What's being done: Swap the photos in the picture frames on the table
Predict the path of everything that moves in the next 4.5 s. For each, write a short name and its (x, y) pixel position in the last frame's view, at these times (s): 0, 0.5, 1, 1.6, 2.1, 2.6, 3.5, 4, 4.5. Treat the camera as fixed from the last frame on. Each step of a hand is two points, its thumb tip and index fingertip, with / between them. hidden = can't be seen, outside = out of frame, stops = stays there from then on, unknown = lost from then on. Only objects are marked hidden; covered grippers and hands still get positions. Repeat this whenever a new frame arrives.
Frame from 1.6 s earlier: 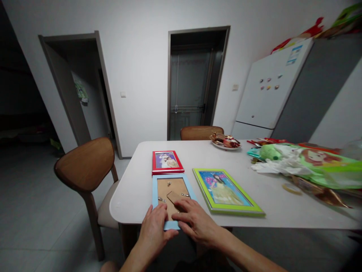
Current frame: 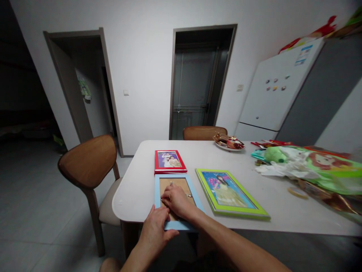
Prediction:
light blue picture frame: (176, 199) (177, 201) (176, 203) (178, 203) (180, 185) (213, 176) (233, 189) (228, 188) (228, 188)
larger red picture frame: (170, 160) (170, 160) (170, 160) (170, 160) (170, 160) (170, 160) (170, 160) (169, 164) (168, 175)
purple wedding photo with cream back: (169, 159) (169, 159) (169, 159) (169, 159) (169, 159) (169, 159) (169, 159) (169, 163) (169, 174)
left hand: (176, 233)/(173, 218) (175, 237)/(172, 217) (175, 239)/(172, 218) (175, 237)/(173, 218) (179, 213)/(182, 205) (195, 185)/(183, 173) (184, 191)/(177, 178) (166, 184)/(162, 180) (168, 186)/(166, 181)
right hand: (163, 199)/(163, 202) (174, 186)/(172, 185) (170, 180)/(170, 181) (173, 176)/(174, 178) (198, 179)/(196, 177) (225, 183)/(224, 174) (201, 177)/(197, 170) (171, 178)/(170, 174) (172, 195)/(169, 185)

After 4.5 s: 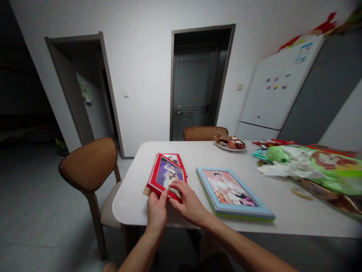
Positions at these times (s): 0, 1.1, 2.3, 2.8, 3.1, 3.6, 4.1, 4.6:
larger red picture frame: (168, 177) (174, 204) (174, 205) (173, 204) (173, 204) (178, 206) (180, 207) (181, 207)
left hand: (168, 188)/(166, 183) (172, 238)/(178, 209) (171, 241)/(169, 223) (172, 238)/(170, 217) (173, 239)/(171, 212) (178, 243)/(175, 220) (180, 243)/(176, 222) (178, 238)/(176, 222)
right hand: (172, 198)/(169, 187) (189, 200)/(185, 193) (185, 194)/(182, 196) (174, 220)/(170, 221) (169, 207)/(165, 206) (165, 194)/(166, 194) (171, 192)/(170, 188) (181, 205)/(176, 197)

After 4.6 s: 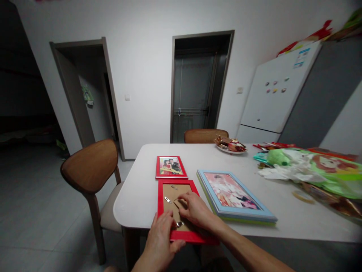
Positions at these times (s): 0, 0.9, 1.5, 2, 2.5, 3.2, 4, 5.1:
brown backing board with stand: (179, 206) (152, 201) (143, 206) (137, 205) stops
purple wedding photo with cream back: hidden (184, 207) (184, 207) (182, 204) (175, 193) (164, 205) (165, 204) (166, 189)
left hand: (180, 241)/(178, 225) (143, 203)/(139, 194) (144, 209)/(144, 196) (180, 230)/(175, 209) (183, 216)/(186, 199) (150, 221)/(148, 205) (161, 227)/(161, 209) (157, 195)/(158, 188)
right hand: (182, 208)/(177, 200) (182, 196)/(179, 190) (198, 200)/(194, 192) (196, 194)/(195, 179) (191, 192)/(191, 175) (198, 200)/(194, 195) (184, 200)/(180, 189) (176, 190)/(173, 189)

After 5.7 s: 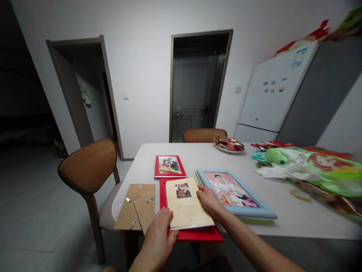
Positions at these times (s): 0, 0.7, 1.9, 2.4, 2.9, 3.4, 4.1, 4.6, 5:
brown backing board with stand: (138, 206) (138, 206) (138, 205) (140, 200) (181, 204) (181, 204) (181, 203) (180, 205) (181, 202)
left hand: (173, 233)/(173, 214) (175, 232)/(177, 225) (133, 232)/(135, 210) (140, 222)/(141, 204) (178, 232)/(177, 213) (177, 227)/(178, 217) (181, 245)/(177, 227) (181, 243)/(177, 223) (178, 240)/(174, 214)
right hand: (195, 194)/(187, 188) (190, 191)/(185, 186) (140, 232)/(146, 213) (159, 218)/(153, 199) (203, 219)/(191, 207) (201, 220)/(191, 210) (191, 205)/(188, 200) (191, 200)/(193, 204) (186, 228)/(181, 227)

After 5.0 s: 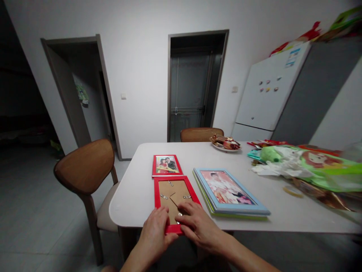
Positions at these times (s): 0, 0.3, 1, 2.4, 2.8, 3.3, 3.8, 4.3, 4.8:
larger red picture frame: (175, 202) (176, 202) (175, 203) (175, 206) (176, 205) (177, 184) (218, 179) (226, 186) (227, 186)
purple wedding photo with cream back: hidden hidden hidden hidden hidden hidden (217, 177) (226, 185) (227, 185)
left hand: (175, 237)/(171, 212) (175, 237)/(171, 212) (173, 238)/(171, 213) (172, 241)/(168, 214) (175, 244)/(174, 219) (179, 208)/(176, 200) (207, 193)/(193, 178) (214, 199)/(203, 184) (168, 195)/(165, 186)
right hand: (183, 225)/(178, 225) (182, 229)/(180, 229) (167, 201)/(162, 199) (171, 181)/(173, 184) (172, 180)/(171, 183) (186, 196)/(180, 198) unknown

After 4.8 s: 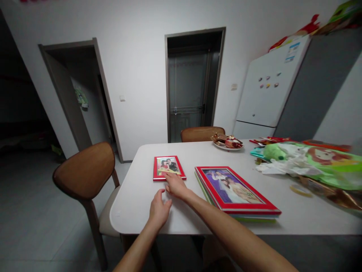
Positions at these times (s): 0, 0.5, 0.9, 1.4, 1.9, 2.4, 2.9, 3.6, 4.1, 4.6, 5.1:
smaller red picture frame: (169, 167) (170, 192) (164, 203) (168, 199) (174, 203) (174, 204) (174, 205) (172, 204) (173, 206) stops
left hand: (170, 200)/(166, 190) (178, 249)/(180, 256) (161, 225)/(164, 218) (170, 228)/(178, 216) (168, 235)/(168, 221) (168, 235)/(169, 224) (168, 236)/(169, 227) (167, 236)/(170, 224) (169, 239)/(171, 228) (169, 238)/(171, 224) (170, 239)/(172, 225)
right hand: (168, 188)/(163, 176) (171, 219)/(163, 207) (174, 221)/(167, 205) (184, 196)/(185, 183) (191, 207)/(189, 197) (188, 199)/(185, 199) (181, 200)/(178, 196) (166, 206)/(163, 205) (160, 192)/(162, 194) (166, 192)/(164, 186) (177, 207)/(173, 196)

